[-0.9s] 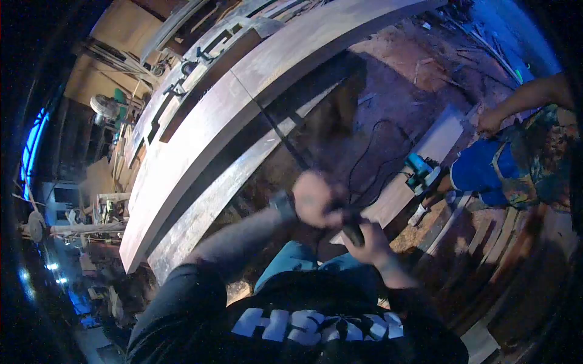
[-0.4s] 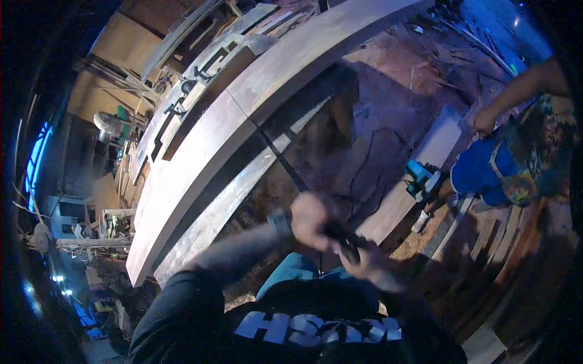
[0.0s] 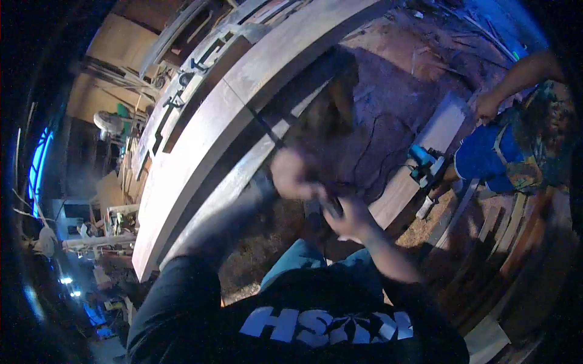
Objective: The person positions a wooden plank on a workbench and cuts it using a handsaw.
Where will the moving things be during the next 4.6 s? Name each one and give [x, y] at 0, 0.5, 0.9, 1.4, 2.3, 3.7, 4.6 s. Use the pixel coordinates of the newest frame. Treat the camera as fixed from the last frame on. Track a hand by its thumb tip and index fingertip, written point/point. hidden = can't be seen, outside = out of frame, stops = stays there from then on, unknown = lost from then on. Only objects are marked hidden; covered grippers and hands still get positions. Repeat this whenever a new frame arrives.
handsaw with dark handle: [282, 149] [290, 157] [279, 140] [285, 148] [270, 132] [271, 133] [276, 135]
left hand: [318, 192]/[315, 167] [330, 209]/[331, 181] [317, 192]/[317, 173] [324, 216]/[325, 187] [312, 175]/[312, 156] [312, 168]/[310, 151] [318, 172]/[317, 151]
right hand: [324, 206]/[326, 191] [332, 218]/[333, 200] [322, 202]/[324, 196] [328, 215]/[330, 205] [314, 196]/[320, 186] [315, 193]/[320, 183] [322, 193]/[329, 186]

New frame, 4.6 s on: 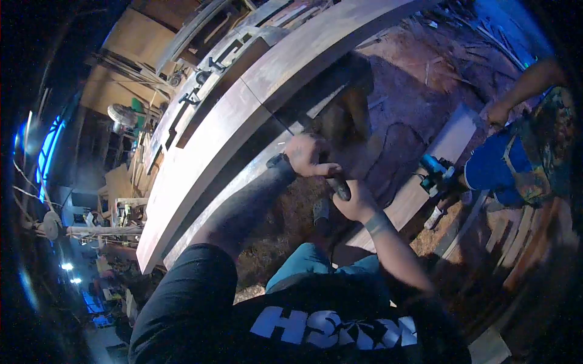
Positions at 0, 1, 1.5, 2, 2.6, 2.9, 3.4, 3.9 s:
handsaw with dark handle: [291, 135] [293, 149] [288, 165] [271, 138] [282, 150] [270, 134] [290, 139] [292, 142]
left hand: [330, 173]/[330, 152] [339, 208]/[337, 177] [329, 213]/[318, 186] [316, 178]/[306, 165] [330, 196]/[311, 179] [318, 161]/[306, 153] [326, 176]/[309, 164] [330, 184]/[319, 169]
right hand: [334, 195]/[341, 188] [342, 225]/[350, 212] [333, 238]/[342, 226] [319, 206]/[329, 199] [331, 221]/[341, 213] [321, 192]/[330, 181] [334, 203]/[342, 196] [332, 203]/[336, 196]

